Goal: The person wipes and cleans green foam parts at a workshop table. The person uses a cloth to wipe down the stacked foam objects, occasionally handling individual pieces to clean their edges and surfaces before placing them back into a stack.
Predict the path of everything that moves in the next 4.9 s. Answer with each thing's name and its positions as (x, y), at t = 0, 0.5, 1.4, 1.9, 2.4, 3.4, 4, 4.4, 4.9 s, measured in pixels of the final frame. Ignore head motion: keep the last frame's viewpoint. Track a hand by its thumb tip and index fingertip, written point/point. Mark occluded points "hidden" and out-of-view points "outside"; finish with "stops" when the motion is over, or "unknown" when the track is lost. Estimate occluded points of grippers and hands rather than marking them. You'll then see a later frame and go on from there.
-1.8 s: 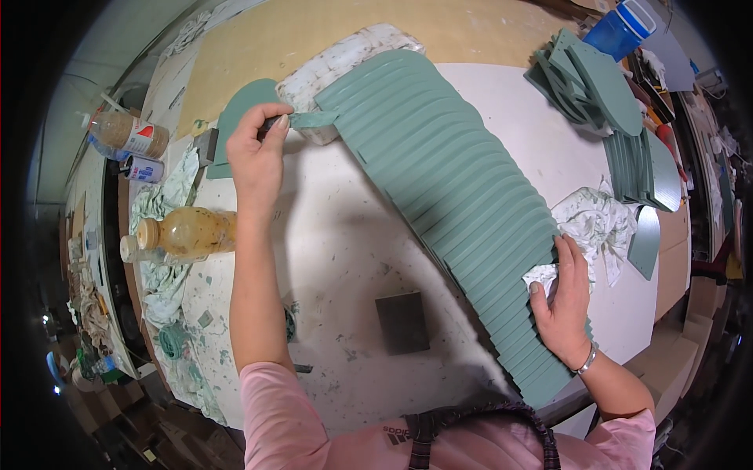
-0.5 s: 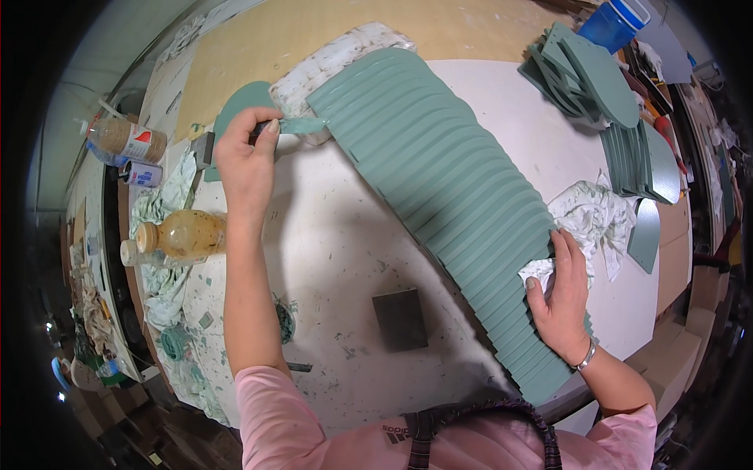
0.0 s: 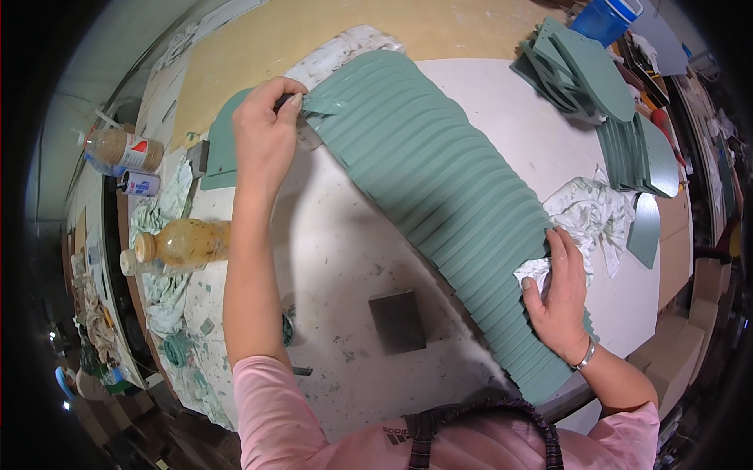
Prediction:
putty knife with green-coated blade: (313, 105) (310, 101) (268, 340) stops
stained white cloth: (587, 221) (588, 223) (603, 226) (587, 402) (545, 278) (384, 176) (397, 238) (304, 169) (306, 123)
left hand: (295, 101)/(297, 93) (290, 97)/(293, 89) (254, 346)/(242, 336) (533, 395)/(549, 336) (496, 303)/(511, 272) (382, 207)/(414, 180) (405, 254)/(410, 238) (292, 161)/(292, 131) (306, 94)/(304, 78)

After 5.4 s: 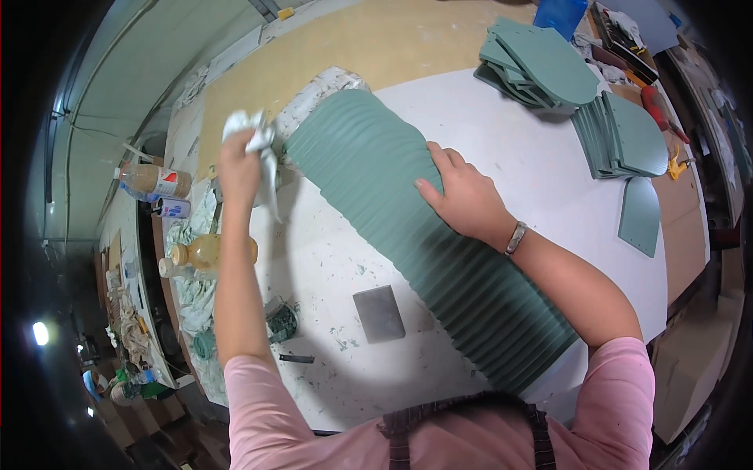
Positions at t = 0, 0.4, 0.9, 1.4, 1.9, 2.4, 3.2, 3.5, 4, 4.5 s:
stained white cloth: (256, 147) (274, 164) (283, 134) (287, 101) (287, 173) (275, 184) (329, 112) (277, 180) (286, 147) (275, 159)
left hand: (265, 140)/(274, 124) (271, 178)/(286, 155) (302, 149)/(317, 130) (302, 118)/(314, 97) (276, 161)/(283, 145) (236, 177)/(230, 150) (317, 127)/(311, 103) (275, 152)/(276, 138) (268, 126)/(271, 117) (260, 146)/(260, 131)

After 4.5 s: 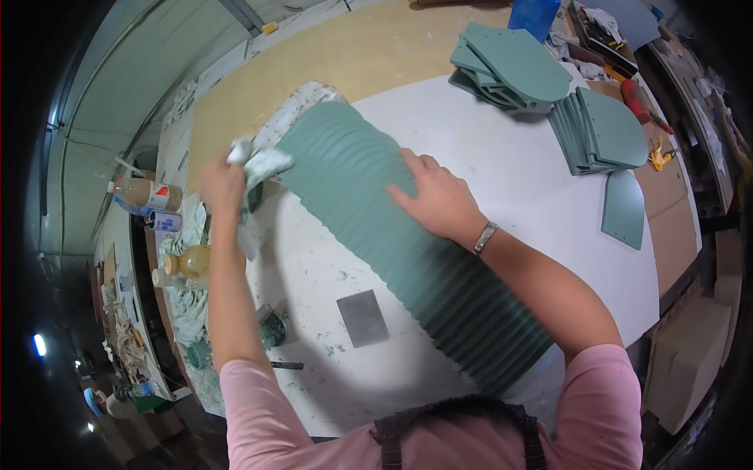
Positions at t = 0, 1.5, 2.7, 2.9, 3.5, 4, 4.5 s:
stained white cloth: (256, 174) (284, 225) (354, 312) stops
small grey sanding block: (264, 314) hidden (255, 222) (287, 136) (312, 98) (271, 159) (271, 166)
left hand: (242, 161)/(242, 146) (281, 199)/(284, 188) (257, 239)/(248, 215) (282, 151)/(285, 128) (304, 111)/(315, 92) (264, 173)/(266, 146) (266, 171)/(271, 152)

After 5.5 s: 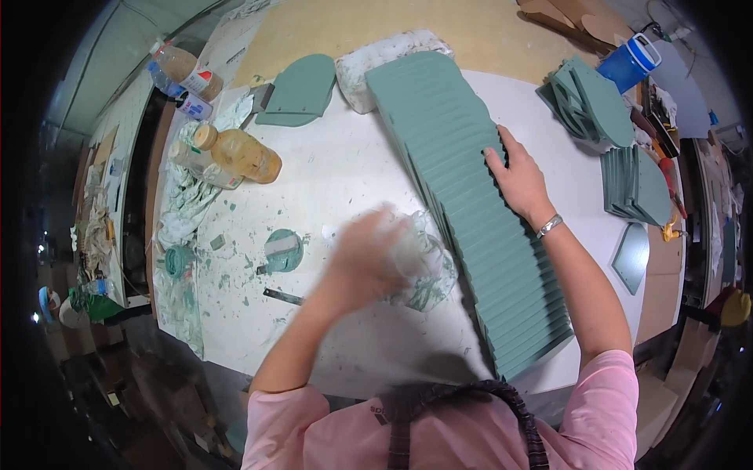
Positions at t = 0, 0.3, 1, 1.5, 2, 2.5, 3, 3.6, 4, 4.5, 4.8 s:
putty knife with green-coated blade: (273, 264) (273, 264) (273, 264) (273, 264) (273, 264) (273, 264) (273, 264) (273, 264) (271, 256) (330, 243) (422, 228)
stained white cloth: (414, 261) (388, 149) (378, 134) (437, 282) (429, 281) (425, 283) (406, 257) (440, 313) stops
left hand: (391, 273)/(401, 229) (390, 112)/(411, 93) (356, 110)/(358, 105) (417, 291)/(404, 272) (417, 286)/(394, 263) (401, 292)/(400, 274) (377, 260)/(393, 239) (348, 311)/(344, 296) (261, 265)/(259, 255) (321, 261)/(323, 252) (399, 238)/(400, 238)
right hand: (488, 152)/(502, 128) (489, 154)/(504, 130) (491, 147)/(499, 129) (488, 105)/(486, 97) (540, 169)/(534, 144) (533, 355)/(562, 304) (521, 353)/(551, 315) (529, 353)/(557, 311) (537, 350)/(564, 308) stops

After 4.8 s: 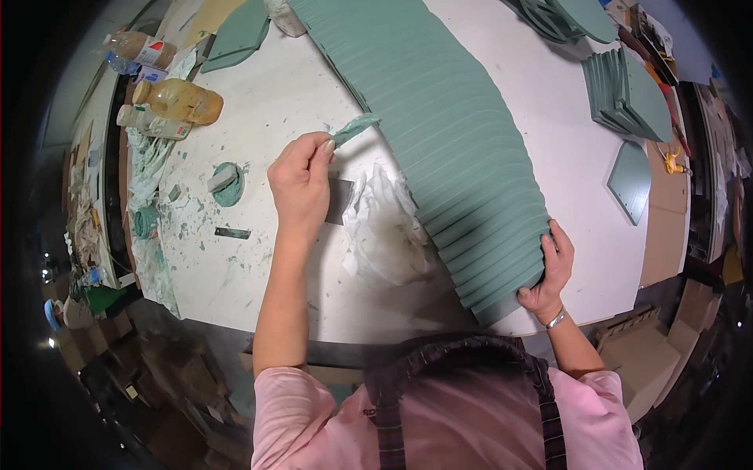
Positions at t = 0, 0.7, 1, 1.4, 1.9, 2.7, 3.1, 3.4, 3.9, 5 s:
putty knife with green-coated blade: (351, 129) (346, 121) (346, 121) (344, 113) (353, 110) (332, 107) (342, 121) (338, 128) (336, 123) (345, 117)
left hand: (325, 144)/(328, 145) (318, 129)/(318, 128) (318, 129)/(320, 126) (317, 117)/(318, 114) (324, 111)/(326, 108) (312, 119)/(315, 122) (318, 130)/(323, 115) (318, 134)/(321, 117) (312, 127)/(314, 110) (318, 117)/(327, 104)

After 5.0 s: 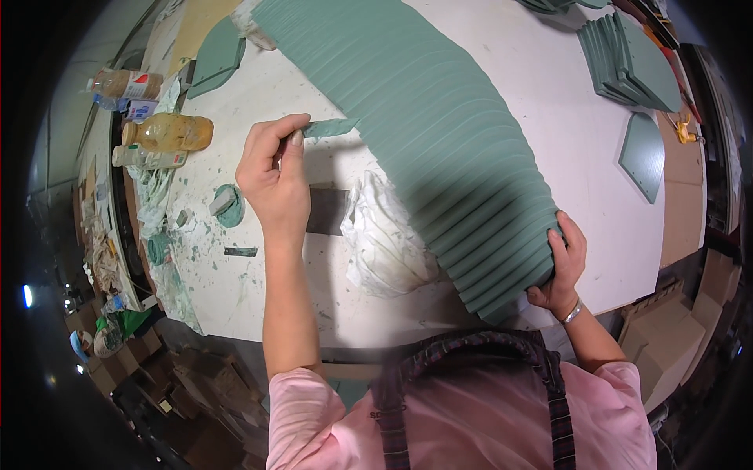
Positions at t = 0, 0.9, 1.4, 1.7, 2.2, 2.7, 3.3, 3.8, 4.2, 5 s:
putty knife with green-coated blade: (325, 128) (324, 112) (311, 108) (311, 104) (305, 107) (302, 110) (338, 110) (330, 142) (336, 158) (284, 81)
left hand: (297, 133)/(303, 119) (293, 118)/(298, 103) (282, 115)/(286, 100) (286, 111)/(291, 96) (282, 112)/(284, 96) (279, 115)/(283, 102) (312, 111)/(318, 97) (303, 149)/(299, 131) (312, 164)/(313, 149) (261, 92)/(262, 78)

